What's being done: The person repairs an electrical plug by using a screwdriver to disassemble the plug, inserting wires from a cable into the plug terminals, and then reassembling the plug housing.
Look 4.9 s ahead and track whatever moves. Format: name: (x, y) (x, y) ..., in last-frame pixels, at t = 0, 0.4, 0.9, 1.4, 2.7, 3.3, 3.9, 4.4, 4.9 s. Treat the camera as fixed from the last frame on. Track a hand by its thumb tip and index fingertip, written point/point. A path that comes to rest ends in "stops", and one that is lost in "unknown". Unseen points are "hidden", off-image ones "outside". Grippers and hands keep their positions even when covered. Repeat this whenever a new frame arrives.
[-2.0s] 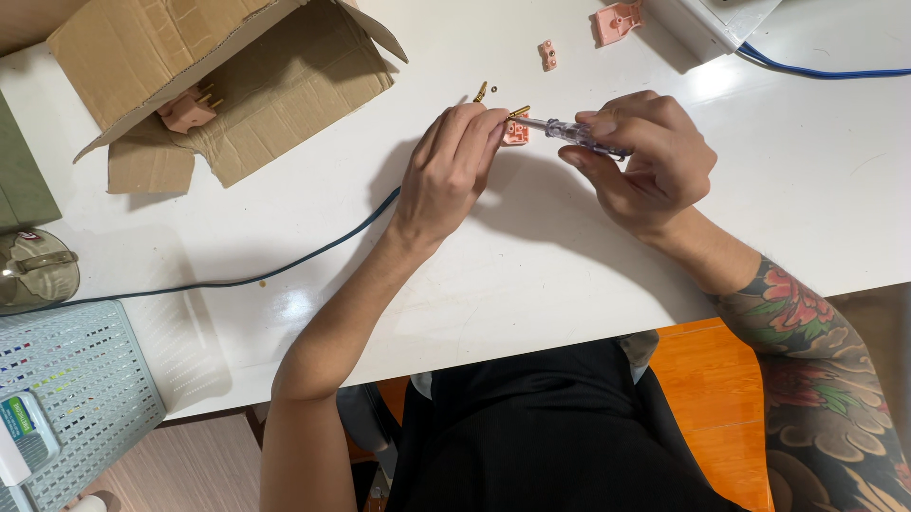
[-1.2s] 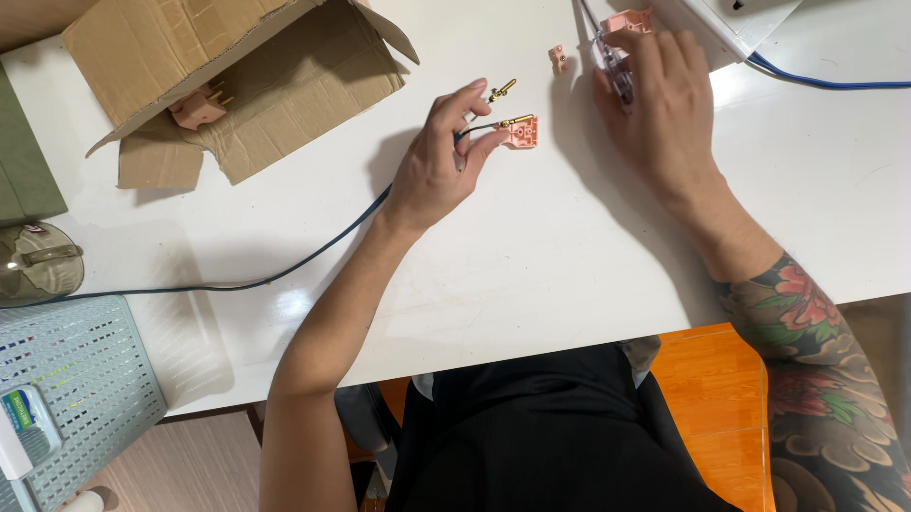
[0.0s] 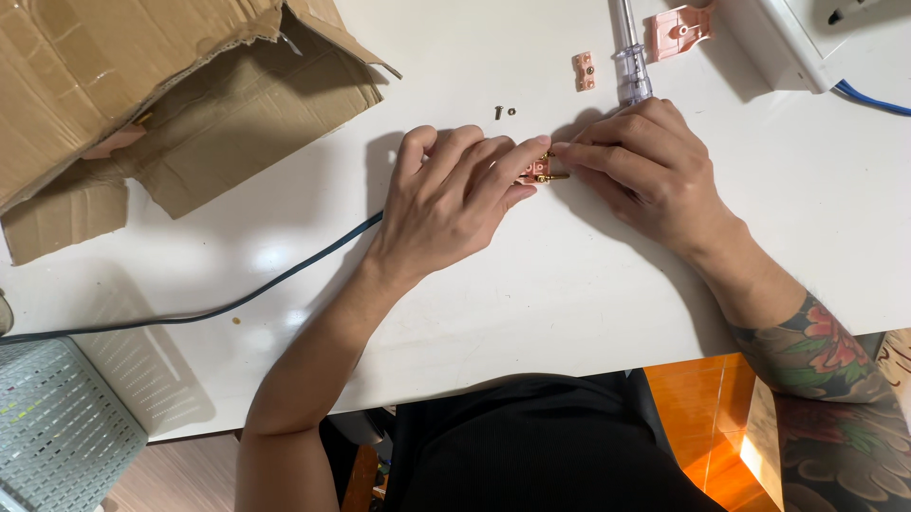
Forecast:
dark blue cable with brass pins: (288, 273) (283, 268) (278, 274) (273, 285) (269, 313) (268, 312) (267, 315) (269, 302) (270, 300)
pink plug housing base: (535, 169) (532, 168) (532, 170) (530, 180) (526, 197) (516, 198) (519, 205) (522, 196) (523, 196)
left hand: (532, 169)/(535, 141) (537, 173)/(525, 149) (533, 173)/(526, 156) (532, 183)/(527, 163) (508, 189)/(507, 185) (497, 182)/(527, 169) (530, 204)/(517, 191) (527, 191)/(530, 165) (528, 192)/(530, 164)
right hand: (573, 152)/(564, 149) (567, 156)/(556, 152) (569, 162)/(548, 154) (555, 188)/(553, 182) (528, 179)/(530, 165) (531, 178)/(525, 166) (538, 176)/(524, 159) (587, 93)/(579, 76) (593, 110)/(585, 77)

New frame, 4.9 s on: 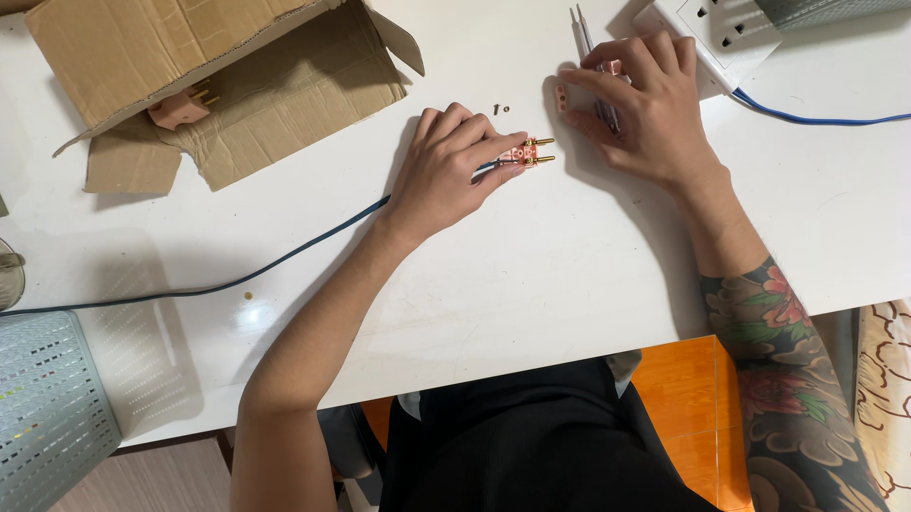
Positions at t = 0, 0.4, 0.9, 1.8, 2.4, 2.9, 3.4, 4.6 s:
clear-handled screwdriver: (591, 60) (591, 60) (591, 60) (591, 60) (591, 60) (667, 51) (603, 134) (568, 139)
dark blue cable with brass pins: (298, 250) (297, 250) (297, 250) (306, 250) (312, 238) (307, 239) stops
small pink clamp piece: (562, 97) (557, 119) (528, 152) stops
left hand: (523, 164)/(525, 139) (523, 164)/(524, 139) (526, 175)/(517, 129) (529, 164)/(522, 140) (536, 161)/(531, 143) (538, 160)/(532, 136) (537, 157)/(515, 144) (544, 162)/(522, 144)
right hand: (571, 100)/(563, 71) (552, 132)/(558, 99) (526, 155)/(522, 135) (534, 156)/(535, 129) (595, 90)/(634, 94) (677, 63)/(709, 51) (629, 143)/(646, 122) (602, 128)/(582, 120)

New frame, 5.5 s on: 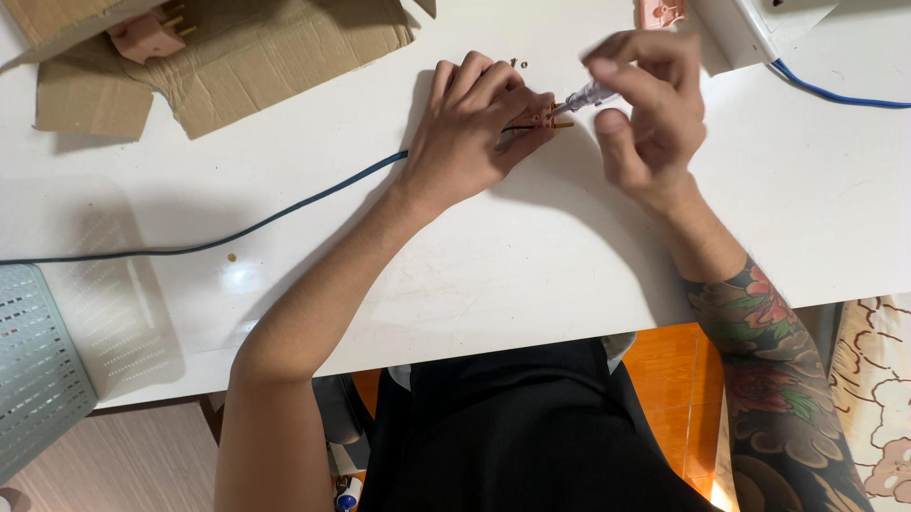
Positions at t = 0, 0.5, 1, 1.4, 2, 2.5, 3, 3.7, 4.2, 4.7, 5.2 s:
clear-handled screwdriver: (591, 95) (595, 98) (587, 109) (592, 105) (666, 17) (590, 37) (583, 40) stops
dark blue cable with brass pins: (289, 210) (291, 211) (291, 213) (287, 218) (277, 233) stops
pink plug housing cover: (660, 13) (660, 13) (660, 13) (660, 13) (660, 13) (660, 13) (660, 13) (647, 83) (553, 114) (535, 118) (534, 117)
left hand: (560, 126)/(542, 109) (556, 125)/(540, 110) (556, 126)/(541, 108) (558, 129)/(542, 107) (558, 153)/(536, 42) (512, 129)/(528, 113) (514, 126)/(515, 119) (509, 120)/(512, 111) (501, 127)/(497, 128) stops
right hand: (615, 110)/(598, 64) (614, 95)/(598, 69) (603, 110)/(587, 88) (591, 101)/(598, 83) (693, 31)/(728, 23) (620, 66)/(618, 52) (672, 47)/outside (642, 72)/(688, 59) (552, 139)/(561, 92) (544, 139)/(544, 98) (544, 139)/(538, 102)

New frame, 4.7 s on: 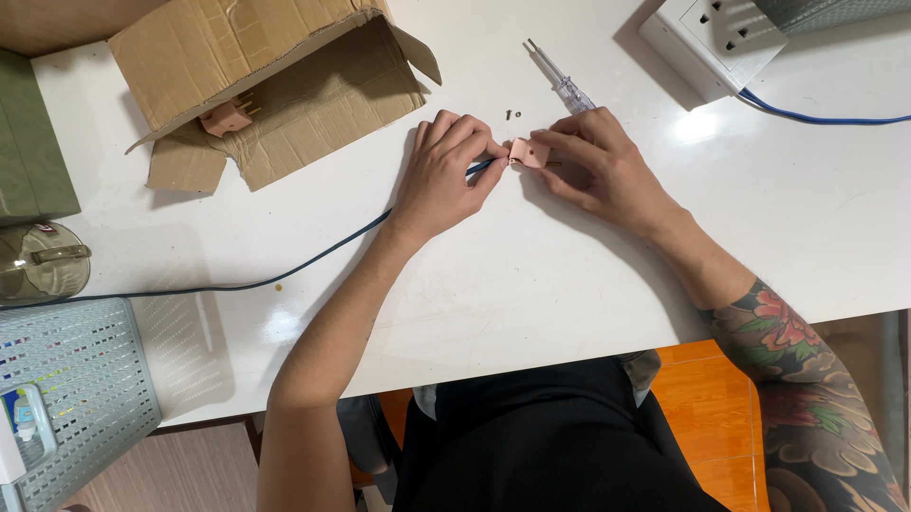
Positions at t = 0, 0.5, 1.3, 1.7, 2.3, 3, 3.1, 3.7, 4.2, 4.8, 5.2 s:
dark blue cable with brass pins: (316, 257) (317, 258) (319, 257) (316, 258) (316, 255) (316, 256) (313, 258) (316, 258) (314, 257) (315, 260) (295, 280)
pink plug housing base: (522, 161) (522, 161) (523, 163) (529, 161) (528, 163) (529, 162) (528, 162) (532, 161) (531, 161) (530, 167) (498, 106)
pink plug housing cover: (530, 152) (529, 152) (526, 158) (530, 155) (529, 157) (530, 158) (529, 158) (532, 156) (531, 157) (530, 160) (494, 102)
small metal nut: (518, 114) (518, 114) (518, 114) (518, 114) (529, 151) hidden hidden hidden hidden hidden hidden
left hand: (501, 160)/(496, 162) (501, 160)/(495, 162) (524, 167)/(519, 143) (525, 169)/(517, 154) (521, 167)/(505, 162) (522, 163)/(523, 154) (512, 155)/(520, 166) (521, 164)/(517, 170) (523, 174)/(512, 173) (522, 174)/(511, 175) (486, 110)/(490, 106)
right hand: (539, 170)/(535, 136) (540, 170)/(531, 139) (542, 169)/(530, 144) (528, 106)/(524, 100) (537, 145)/(531, 147) (537, 109)/(530, 109) (524, 111)/(511, 103) (521, 110)/(519, 114) (521, 120)/(528, 116) (526, 115)/(532, 100) (524, 123)/(527, 118)

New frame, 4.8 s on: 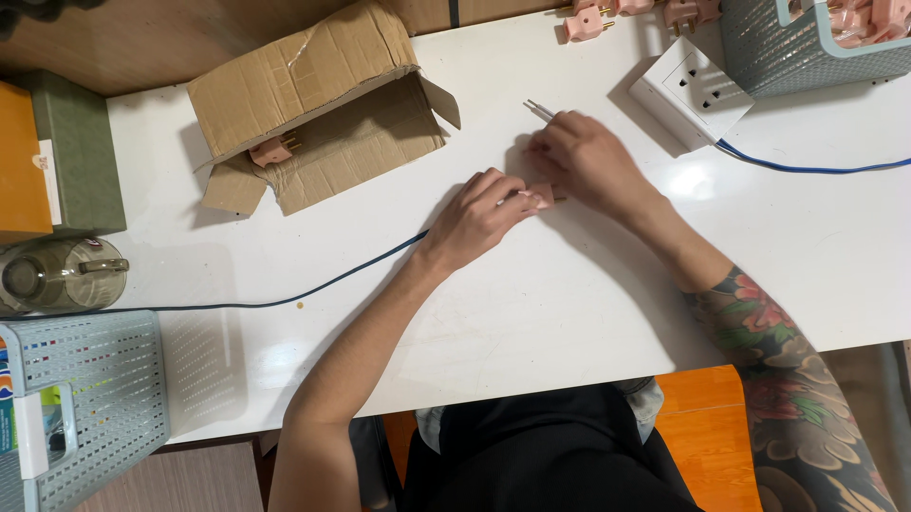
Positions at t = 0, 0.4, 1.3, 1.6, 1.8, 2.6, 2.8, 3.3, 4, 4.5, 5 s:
clear-handled screwdriver: (542, 112) (542, 112) (542, 112) (542, 112) (542, 112) (581, 120) (563, 151) (558, 160) (552, 169) (541, 159) (548, 171)
dark blue cable with brass pins: (343, 276) (327, 291) (298, 300) (303, 295) (307, 291) (309, 298) (315, 283) (318, 287) stops
pink plug housing base: (539, 199) (513, 146) (523, 153) (523, 157) (525, 159) (494, 142) (484, 132) (490, 135) (495, 139) (482, 139) (519, 167)
pink plug housing cover: (539, 193) (510, 143) (521, 151) (521, 155) (523, 156) (493, 140) (483, 131) (488, 133) (491, 135) (478, 136) (516, 163)
small metal screw: hidden (530, 157) hidden hidden hidden (495, 147) (485, 139) (492, 142) (499, 145) hidden hidden
left hand: (533, 205)/(523, 206) (503, 148)/(506, 147) (524, 178)/(515, 154) (519, 177)/(515, 157) (527, 179)/(521, 157) (490, 150)/(489, 144) (481, 146)/(479, 140) (489, 150)/(484, 140) (492, 154)/(485, 138) (485, 153)/(471, 136) (510, 172)/(508, 173)
right hand: (535, 157)/(540, 145) (534, 162)/(537, 158) (535, 160)/(539, 157) (536, 162)/(540, 158) (538, 164)/(549, 160) (580, 135)/(589, 124) (563, 171)/(569, 157) (561, 169)/(561, 162) (549, 180)/(556, 173) (549, 175)/(546, 164) (562, 172)/(549, 175)

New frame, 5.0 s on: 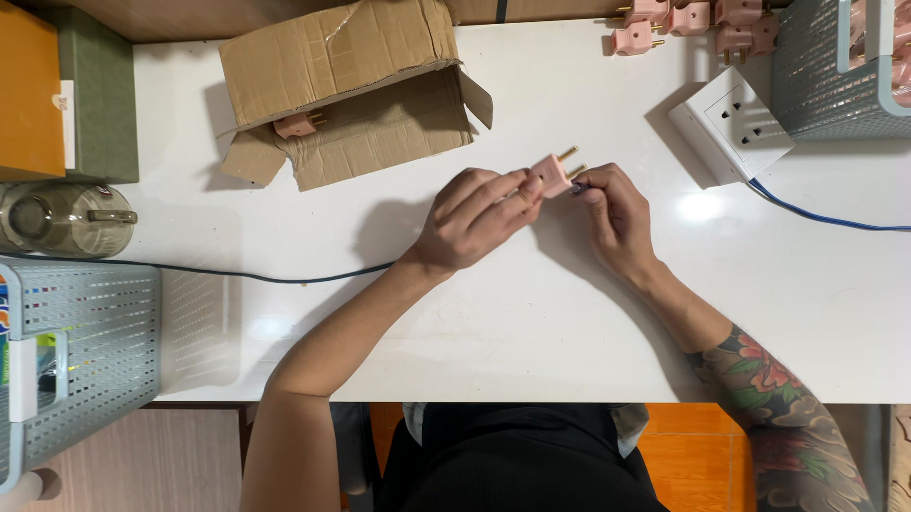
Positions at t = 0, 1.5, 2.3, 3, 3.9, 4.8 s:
clear-handled screwdriver: (578, 188) (577, 198) (569, 202) (581, 184) (568, 187) (560, 194)
dark blue cable with brass pins: (325, 279) (309, 283) (310, 286) (318, 286) (340, 280) (348, 274)
pink plug housing base: (551, 181) (549, 189) (540, 177) (526, 140) (526, 152) (518, 166)
pink plug housing cover: (548, 176) (547, 185) (538, 173) (523, 137) (524, 149) (514, 163)
left hand: (540, 184)/(539, 186) (530, 191)/(524, 202) (514, 176)/(512, 198) (528, 158)/(524, 137) (523, 171)/(516, 156) (515, 178)/(508, 169)
right hand: (589, 188)/(575, 189) (574, 203)/(568, 202) (574, 202)/(562, 223) (576, 193)/(584, 176) (584, 200)/(570, 188) (574, 194)/(560, 205)

